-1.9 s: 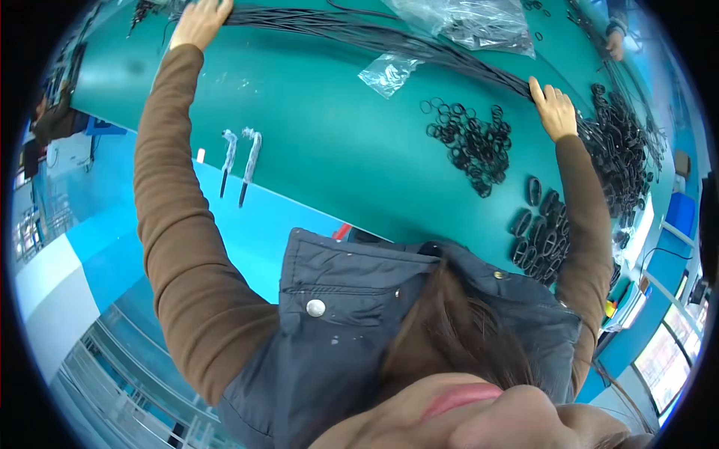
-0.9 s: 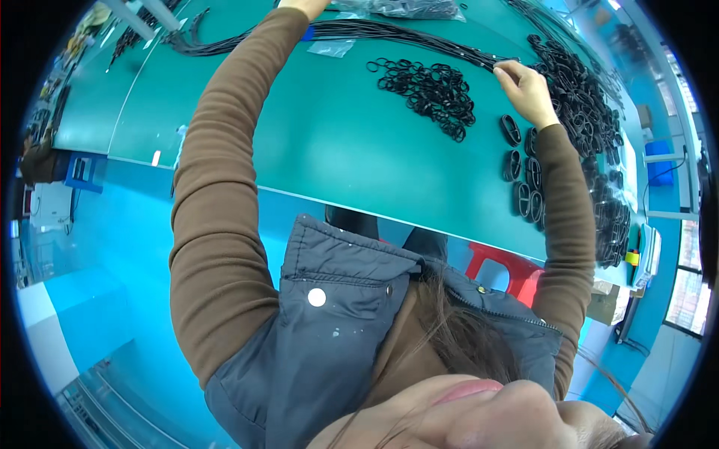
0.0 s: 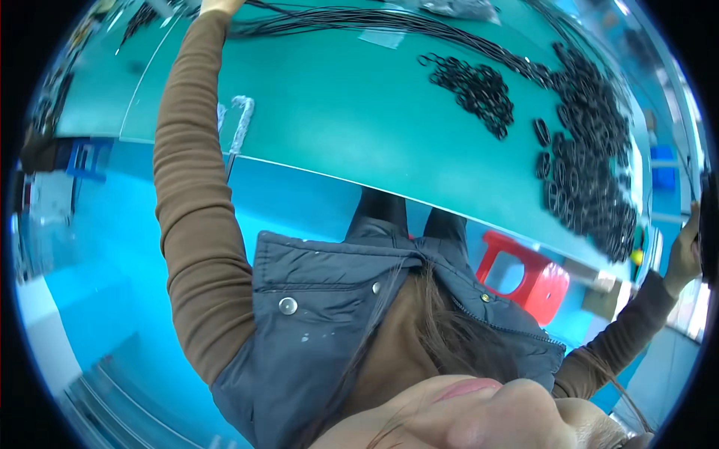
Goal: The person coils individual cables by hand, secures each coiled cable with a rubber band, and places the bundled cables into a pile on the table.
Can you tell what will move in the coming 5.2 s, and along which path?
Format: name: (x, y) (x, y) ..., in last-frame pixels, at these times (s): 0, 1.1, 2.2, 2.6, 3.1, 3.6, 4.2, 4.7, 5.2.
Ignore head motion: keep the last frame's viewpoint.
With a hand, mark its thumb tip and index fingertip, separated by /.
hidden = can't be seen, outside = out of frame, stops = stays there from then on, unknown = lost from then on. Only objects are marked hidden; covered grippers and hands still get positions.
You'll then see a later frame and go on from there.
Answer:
black cable: hidden hidden (533, 193) (491, 216) (459, 208) (478, 202) (461, 187) (468, 198) (464, 187)
left hand: outside (434, 173)/(413, 187) (567, 146)/(580, 143) (490, 141)/(503, 145) (469, 137)/(486, 132) (482, 210)/(498, 234) (482, 200)/(495, 211) (478, 195)/(488, 193) (481, 179)/(493, 170)

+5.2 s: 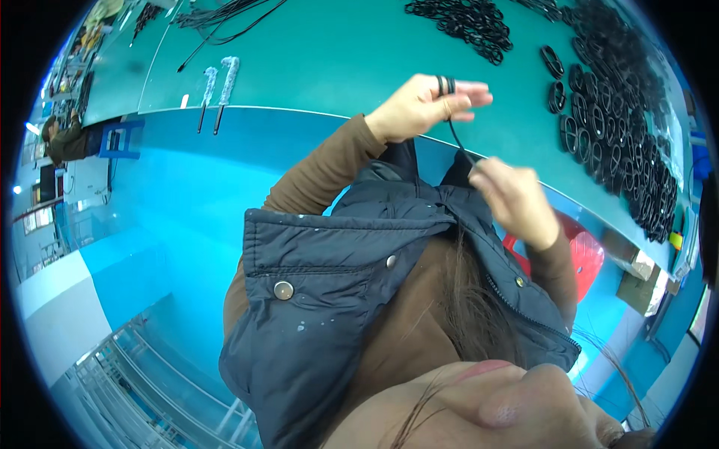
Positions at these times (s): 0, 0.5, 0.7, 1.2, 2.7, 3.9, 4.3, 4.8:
black cable: (452, 112) (449, 93) (448, 93) (458, 138) (462, 110) (461, 114) (451, 113) (454, 113)
left hand: (468, 98)/(487, 93) (458, 70)/(488, 64) (464, 97)/(481, 82) (465, 156)/(483, 149) (476, 126)/(487, 122) (472, 117)/(491, 99) (461, 134)/(482, 117) (464, 130)/(481, 116)
right hand: (481, 173)/(478, 170) (472, 171)/(466, 167) (493, 172)/(494, 163) (491, 114)/(491, 112) (488, 99)/(484, 92) (509, 114)/(512, 78) (486, 119)/(472, 97) (487, 109)/(475, 93)

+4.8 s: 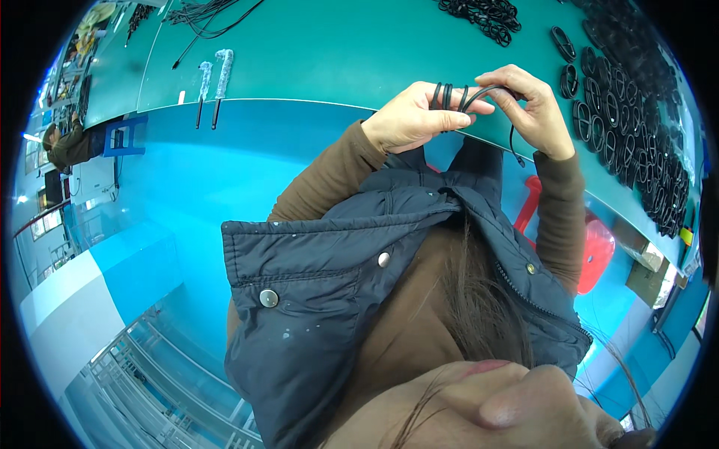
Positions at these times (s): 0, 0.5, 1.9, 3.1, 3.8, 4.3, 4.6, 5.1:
black cable: (456, 99) (454, 97) (450, 95) (457, 96) (465, 94) (468, 90) stops
left hand: (467, 118)/(486, 103) (468, 115)/(485, 105) (463, 100)/(487, 85) (474, 105)/(485, 106) (483, 116)/(492, 112) (489, 104)/(503, 95) (491, 107)/(504, 102) (487, 98)/(498, 96)
right hand: (492, 94)/(479, 78) (492, 92)/(482, 75) (482, 106)/(472, 98) (475, 84)/(466, 77) (456, 84)/(438, 78) (516, 58)/(454, 51) (490, 64)/(450, 53) (473, 78)/(447, 69)

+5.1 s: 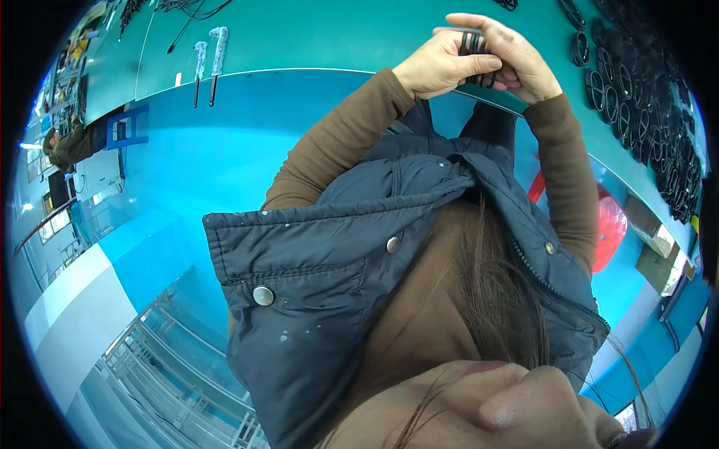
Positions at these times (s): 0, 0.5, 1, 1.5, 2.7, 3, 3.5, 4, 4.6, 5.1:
black cable: (476, 52) (453, 43) (462, 55) (460, 51) (395, 31) (389, 36) (433, 71) outside (433, 56) (405, 16)
left hand: (494, 60)/(505, 58) (468, 32)/(480, 20) (479, 46)/(504, 38) (468, 39)/(490, 19) outside (397, 10)/outside (447, 63)/(484, 61) outside (449, 66)/(476, 49) (424, 15)/outside
right hand: (478, 38)/(450, 31) (498, 67)/(496, 64) (491, 68)/(483, 70) (501, 130)/(485, 108) (466, 107)/(469, 100) (499, 127)/(500, 120) (465, 19)/(464, 30) (477, 111)/(469, 99) (475, 1)/outside (491, 82)/(486, 72)

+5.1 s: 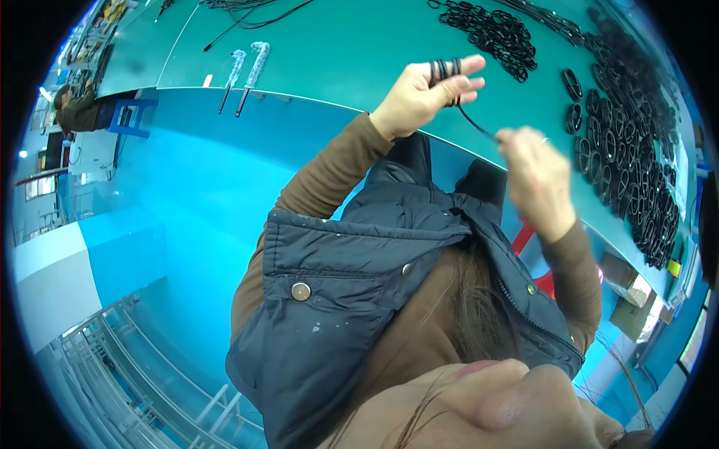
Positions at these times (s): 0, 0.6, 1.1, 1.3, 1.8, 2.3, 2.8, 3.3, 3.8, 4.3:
black cable: (448, 79) (483, 105) (488, 105) (492, 104) (498, 89) (501, 99) (482, 106) (481, 110) (482, 107) (477, 120)
left hand: (466, 82)/(482, 64) (496, 122)/(507, 126) (494, 124)/(508, 127) (491, 126)/(505, 128) (483, 98)/(488, 87) (497, 128)/(505, 129) (488, 142)/(495, 142) (491, 135)/(491, 139) (488, 136)/(485, 141) (471, 149)/(474, 146)
right hand: (505, 146)/(503, 137) (497, 108)/(471, 88) (480, 114)/(467, 89) (476, 110)/(467, 98) (482, 79)/(473, 79) (487, 98)/(482, 77) (469, 114)/(463, 80) (488, 102)/(473, 78) (480, 108)/(467, 83) (461, 120)/(455, 98)

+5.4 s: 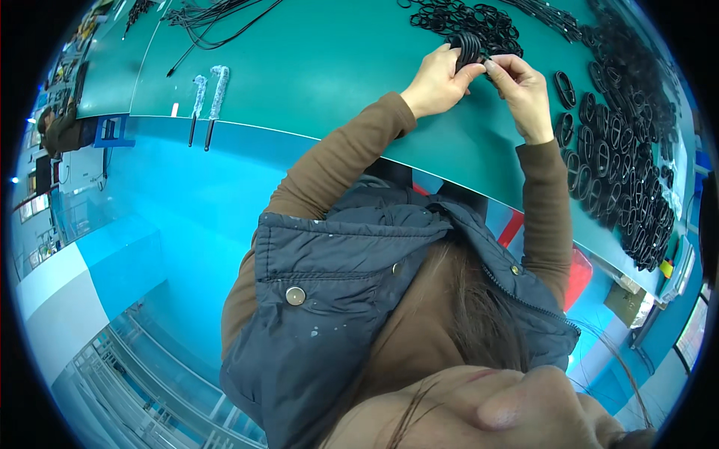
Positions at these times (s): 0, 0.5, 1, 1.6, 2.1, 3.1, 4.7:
black cable: (465, 53) (465, 87) (465, 98) (490, 129) (489, 135) (480, 123) hidden
black rubber band: (485, 59) (504, 68) (483, 118) (486, 134) (489, 136) (481, 121) hidden
left hand: (474, 68)/(474, 64) (473, 108)/(469, 111) (485, 132)/(483, 142) (498, 149)/(500, 159) (479, 138)/(492, 148) (473, 150)/(474, 139) (460, 133)/(461, 130)
right hand: (494, 65)/(487, 61) (504, 102)/(497, 70) (495, 140)/(474, 103) (503, 111)/(482, 94) (493, 114)/(476, 101) (484, 135)/(480, 145) (649, 208)/(659, 219)

